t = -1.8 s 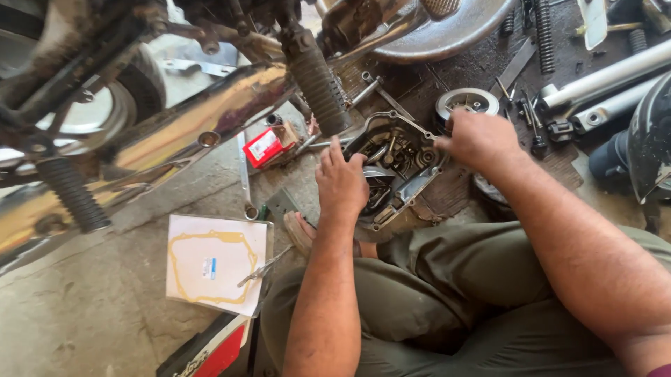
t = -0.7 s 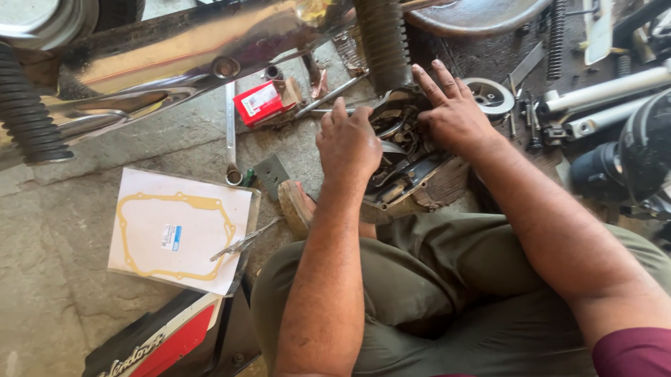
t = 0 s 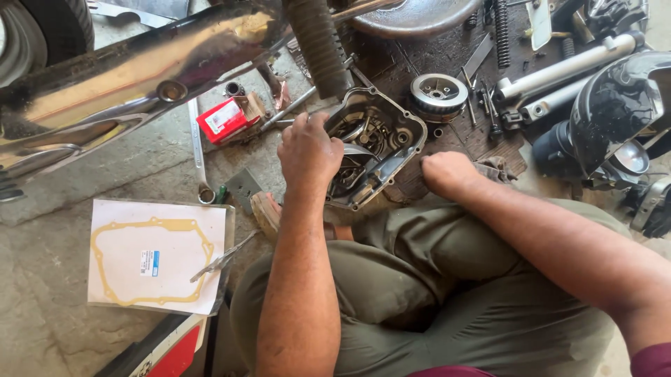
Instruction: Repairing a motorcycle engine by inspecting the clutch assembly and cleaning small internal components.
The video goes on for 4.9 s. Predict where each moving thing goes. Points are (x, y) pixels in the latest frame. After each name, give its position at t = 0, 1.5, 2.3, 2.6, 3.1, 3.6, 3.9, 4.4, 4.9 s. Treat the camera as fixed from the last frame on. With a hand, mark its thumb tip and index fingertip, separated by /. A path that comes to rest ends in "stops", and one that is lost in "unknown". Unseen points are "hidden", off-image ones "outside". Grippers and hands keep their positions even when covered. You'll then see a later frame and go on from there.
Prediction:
dark splined washer: hidden hidden (373, 129) (381, 99) outside outside outside outside outside
left hand: (331, 139)/(322, 113) (324, 148)/(318, 144) (321, 148)/(314, 142) (326, 154)/(320, 147) (332, 154)/(317, 143) (349, 154)/(319, 139) stops
right hand: (431, 176)/(433, 177) (377, 152)/(369, 143) (378, 135)/(376, 123) (388, 106)/(388, 96) outside outside outside outside outside

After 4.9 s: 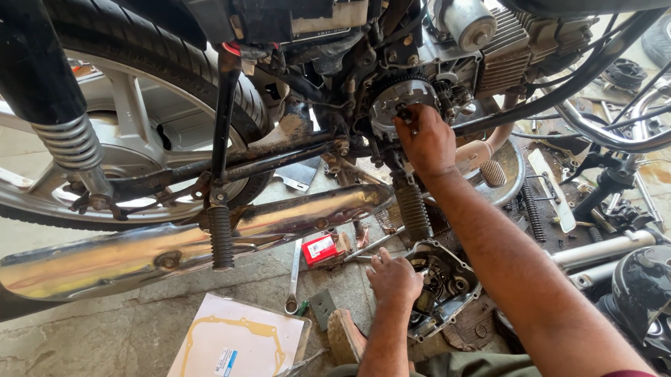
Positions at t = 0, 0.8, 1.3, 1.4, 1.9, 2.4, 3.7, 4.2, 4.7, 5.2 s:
left hand: (423, 275)/(396, 264) (426, 276)/(399, 266) (426, 273)/(399, 263) (427, 273)/(400, 263) (427, 271)/(401, 261) (429, 272)/(403, 259) (420, 255)/(417, 240) (422, 251)/(413, 237) (424, 251)/(415, 235) (449, 247)/(447, 235)
right hand: (398, 119)/(413, 111) (397, 120)/(408, 104) (393, 112)/(409, 106) (393, 111)/(409, 106) (393, 111)/(408, 107) (408, 144)/(424, 115) (467, 265)/(457, 257) (441, 264)/(443, 268) (444, 262)/(447, 265) (455, 245)/(454, 247)

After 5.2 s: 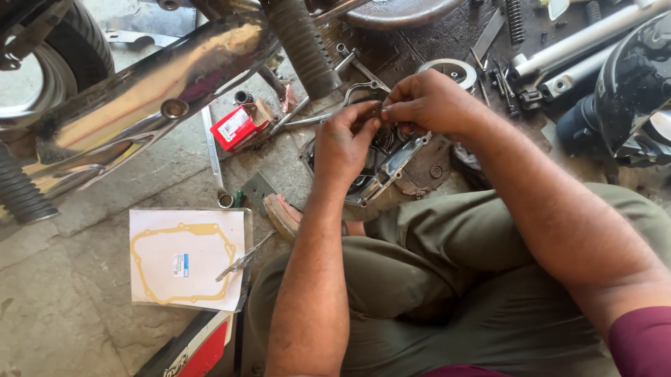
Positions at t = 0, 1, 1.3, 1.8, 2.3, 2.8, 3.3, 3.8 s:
small thin metal washer: (380, 111) (347, 101) (351, 102) (347, 96) (344, 97) (345, 97) (345, 97) (349, 105)
left hand: (378, 120)/(376, 103) (347, 104)/(349, 101) (349, 106)/(350, 101) (346, 97)/(346, 93) (343, 99)/(343, 95) (342, 98)/(342, 95) (343, 99)/(344, 95) (345, 107)/(351, 105)
right hand: (388, 114)/(389, 117) (388, 139)/(392, 143) (390, 135)/(394, 140) (390, 130)/(392, 133) (391, 118)/(392, 121) (383, 131)/(386, 134) (383, 132)/(385, 135) (397, 107)/(391, 109)

